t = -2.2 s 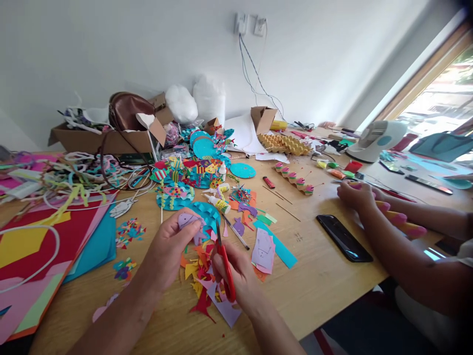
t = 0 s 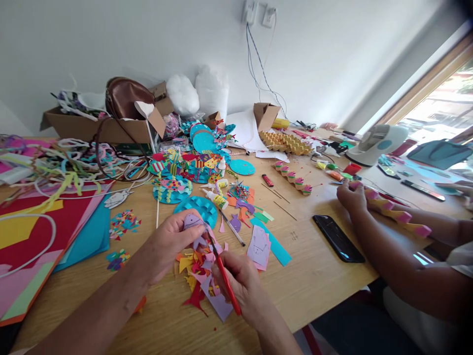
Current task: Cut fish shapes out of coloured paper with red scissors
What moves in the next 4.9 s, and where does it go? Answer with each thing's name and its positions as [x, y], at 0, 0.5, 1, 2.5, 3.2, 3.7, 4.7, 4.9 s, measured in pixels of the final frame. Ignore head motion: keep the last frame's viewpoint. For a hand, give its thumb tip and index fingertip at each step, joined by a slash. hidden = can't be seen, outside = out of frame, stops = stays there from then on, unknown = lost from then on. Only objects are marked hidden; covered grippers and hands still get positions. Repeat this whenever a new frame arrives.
red-handled scissors: [220, 266] [221, 267] [222, 267] [224, 267] [231, 276] stops
purple paper fish cutout: [194, 225] [196, 226] [196, 226] [199, 236] [215, 252] [219, 254] stops
left hand: [210, 227]/[207, 232] [214, 229]/[209, 235] [214, 229]/[210, 236] [212, 230]/[205, 236] [225, 239]/[215, 243] [226, 241]/[217, 248] stops
right hand: [210, 262]/[222, 284] [211, 262]/[222, 285] [208, 266]/[223, 286] [214, 268]/[228, 285] [221, 265]/[218, 286] [222, 265]/[210, 285] [223, 265]/[216, 286] [222, 265]/[217, 289]

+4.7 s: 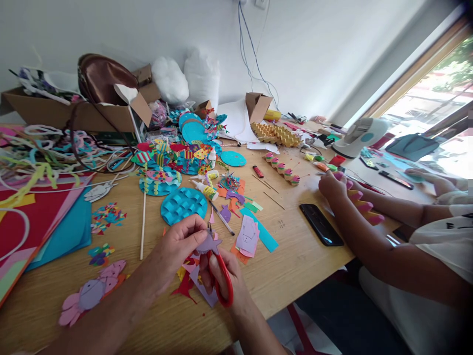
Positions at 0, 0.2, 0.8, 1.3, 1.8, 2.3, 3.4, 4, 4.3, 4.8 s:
purple paper fish cutout: [206, 244] [206, 244] [200, 246] [195, 239] [191, 236] stops
right hand: [210, 254]/[204, 275] [209, 254]/[204, 277] [210, 258]/[210, 280] [206, 259]/[216, 281] [204, 259]/[215, 282] [208, 260]/[212, 282] [204, 258]/[216, 280] [203, 257]/[215, 278] [202, 259]/[216, 279] [202, 263]/[217, 281]

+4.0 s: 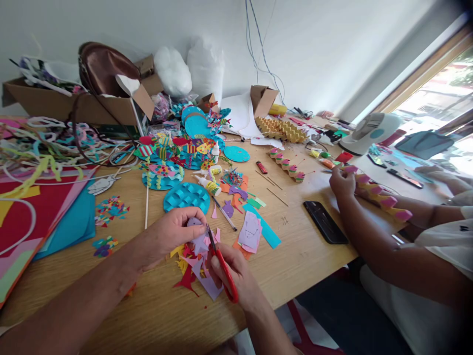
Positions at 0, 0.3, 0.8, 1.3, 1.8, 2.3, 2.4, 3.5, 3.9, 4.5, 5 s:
red-handled scissors: [220, 260] [221, 261] [219, 259] [223, 215] [235, 189] [223, 180] [222, 178] [204, 223] [204, 224] [211, 226] [219, 188]
purple paper fish cutout: [197, 232] [197, 232] [195, 230] [196, 225] [199, 198] [186, 185] [184, 184] [177, 189] [178, 191] [179, 196] [182, 201]
left hand: [214, 229]/[205, 232] [214, 229]/[206, 231] [209, 231]/[203, 230] [202, 236]/[207, 214] [202, 198]/[201, 191] [200, 189]/[194, 195] [197, 186]/[192, 194] [190, 188]/[184, 193] [191, 190]/[188, 195] [192, 198]/[191, 200] [202, 204]/[191, 209]
right hand: [206, 252]/[217, 273] [205, 253]/[219, 274] [205, 257]/[219, 276] [198, 231]/[211, 222] [208, 192]/[219, 191] [193, 184]/[207, 182] [191, 184]/[205, 185] [186, 209]/[199, 232] [189, 211]/[202, 234] [195, 222]/[208, 242] [190, 201]/[206, 196]

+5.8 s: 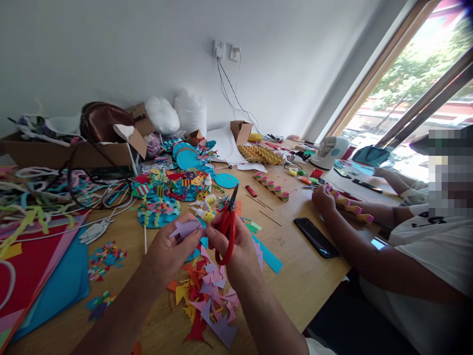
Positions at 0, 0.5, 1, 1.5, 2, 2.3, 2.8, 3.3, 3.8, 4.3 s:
red-handled scissors: [228, 223] [211, 263] [214, 263] [216, 263] [219, 267] [221, 266] [221, 265] [223, 268] [224, 270] [225, 273]
purple paper fish cutout: [186, 229] [177, 224] [181, 225] [182, 227] [186, 228] [188, 228] [188, 229] [189, 229] [190, 231] [190, 233]
left hand: [204, 230]/[200, 235] [198, 223]/[198, 228] [201, 226]/[198, 230] [206, 228]/[203, 234] [207, 230]/[205, 237] [210, 231]/[207, 237] [211, 232]/[208, 238] [211, 234]/[209, 239] [211, 237]/[210, 242] [211, 240]/[210, 245]
right hand: [206, 229]/[213, 226] [195, 251]/[206, 275] [197, 252]/[208, 273] [204, 254]/[215, 280] [209, 258]/[209, 282] [210, 257]/[212, 281] [211, 260]/[215, 279] [210, 260]/[216, 282] [208, 267]/[223, 288] [211, 269]/[223, 290]

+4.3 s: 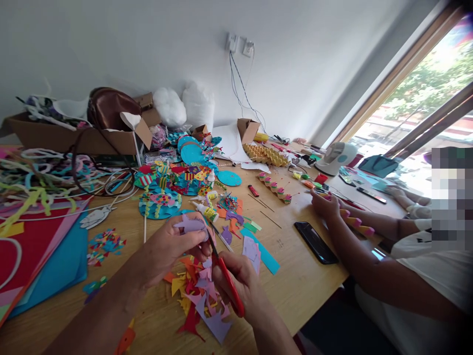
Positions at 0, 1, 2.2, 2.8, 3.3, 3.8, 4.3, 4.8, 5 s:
purple paper fish cutout: [192, 227] [197, 230] [200, 233] [201, 233] [202, 235] [204, 237] stops

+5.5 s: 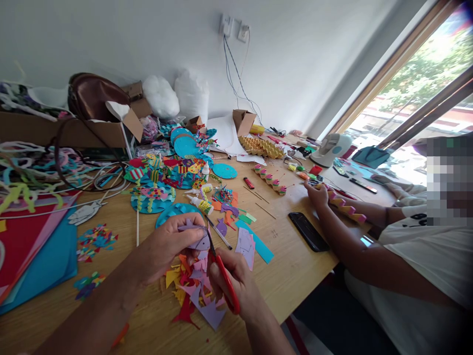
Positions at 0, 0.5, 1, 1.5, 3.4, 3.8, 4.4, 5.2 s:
red-handled scissors: [221, 266] [222, 265] [223, 262] [231, 235] [216, 253] [237, 254] [245, 252] [269, 241]
purple paper fish cutout: [197, 235] [198, 237] [199, 237] [198, 236] [92, 321] stops
purple paper piece with drawn outline: [245, 247] [245, 247] [245, 247] [245, 247] [245, 247] [245, 247] [245, 247] [259, 239]
left hand: [207, 234]/[204, 240] [210, 235]/[206, 239] [211, 234]/[205, 238] [205, 228]/[199, 233] [77, 322]/[65, 332] [139, 305]/[132, 319] unknown
right hand: [203, 262]/[214, 283] [207, 262]/[220, 284] [209, 261]/[222, 281] [204, 252]/[214, 237] [206, 256]/[210, 258] [233, 260]/[235, 259] [249, 263]/[245, 251] [265, 242]/[264, 249]

